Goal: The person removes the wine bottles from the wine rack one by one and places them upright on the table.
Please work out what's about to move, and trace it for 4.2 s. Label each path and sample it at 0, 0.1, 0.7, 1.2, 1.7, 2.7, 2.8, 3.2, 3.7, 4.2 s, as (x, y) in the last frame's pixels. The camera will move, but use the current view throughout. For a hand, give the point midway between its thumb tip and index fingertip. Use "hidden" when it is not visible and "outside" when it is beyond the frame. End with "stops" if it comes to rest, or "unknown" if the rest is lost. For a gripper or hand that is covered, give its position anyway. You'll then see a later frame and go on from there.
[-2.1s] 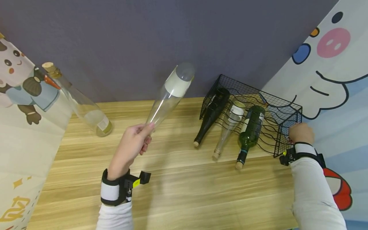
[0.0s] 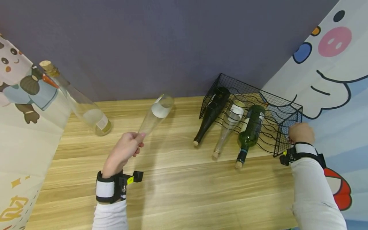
left hand: (145, 137) (145, 137) (145, 139) (145, 141) (138, 132) (128, 115) (126, 115) (118, 115) (134, 118) (139, 118)

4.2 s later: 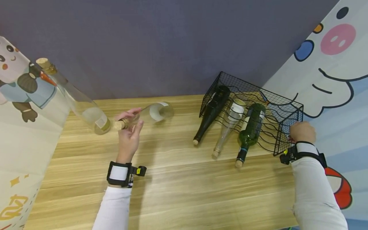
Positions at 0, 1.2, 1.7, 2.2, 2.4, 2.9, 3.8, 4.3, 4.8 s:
clear glass bottle with white label and cork: (149, 114) (145, 114) (143, 113) (142, 109) (143, 110) (144, 119) (155, 132) (162, 134) (163, 134)
left hand: (138, 117) (150, 119) (144, 109) (144, 104) (142, 104) (143, 106) (161, 117) (169, 116) (168, 120)

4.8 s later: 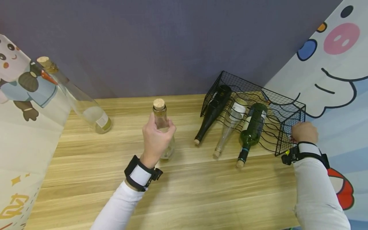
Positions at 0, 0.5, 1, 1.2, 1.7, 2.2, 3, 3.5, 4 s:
clear glass bottle with white label and cork: (164, 134) (161, 134) (156, 134) (154, 133) (148, 131) (136, 128) (122, 125) (107, 123) (95, 122)
left hand: (170, 120) (166, 120) (160, 119) (159, 118) (151, 118) (136, 115) (122, 111) (104, 108) (90, 105)

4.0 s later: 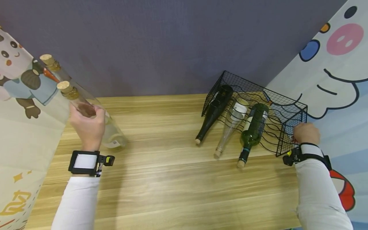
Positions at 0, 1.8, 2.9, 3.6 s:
clear glass bottle with white label and cork: (98, 120) (70, 121) (67, 116) (67, 116)
left hand: (92, 103) (55, 97) (11, 63) unknown

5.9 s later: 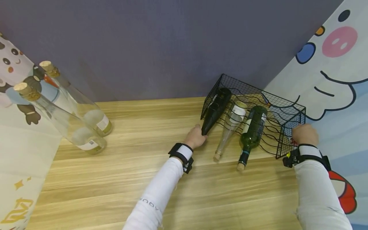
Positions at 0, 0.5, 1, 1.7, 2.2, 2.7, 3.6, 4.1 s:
dark green tapered bottle: (214, 112) (214, 113) (214, 114) (212, 117) (210, 119) (209, 120) (206, 125) (203, 128)
left hand: (205, 130) (204, 132) (207, 133) (207, 139) (205, 144) (204, 144) (197, 149) (193, 152)

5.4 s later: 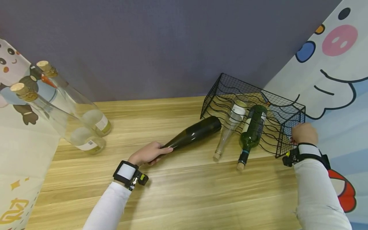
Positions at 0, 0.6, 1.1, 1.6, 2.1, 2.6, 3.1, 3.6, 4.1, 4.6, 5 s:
dark green tapered bottle: (191, 135) (188, 137) (188, 137) (194, 136) (204, 131) (202, 120) (189, 110) (176, 107) (165, 103) (155, 100) (149, 105)
left hand: (169, 155) (162, 156) (160, 155) (164, 155) (173, 155) (174, 147) (162, 139) (153, 137) (147, 131) (143, 128) (141, 129)

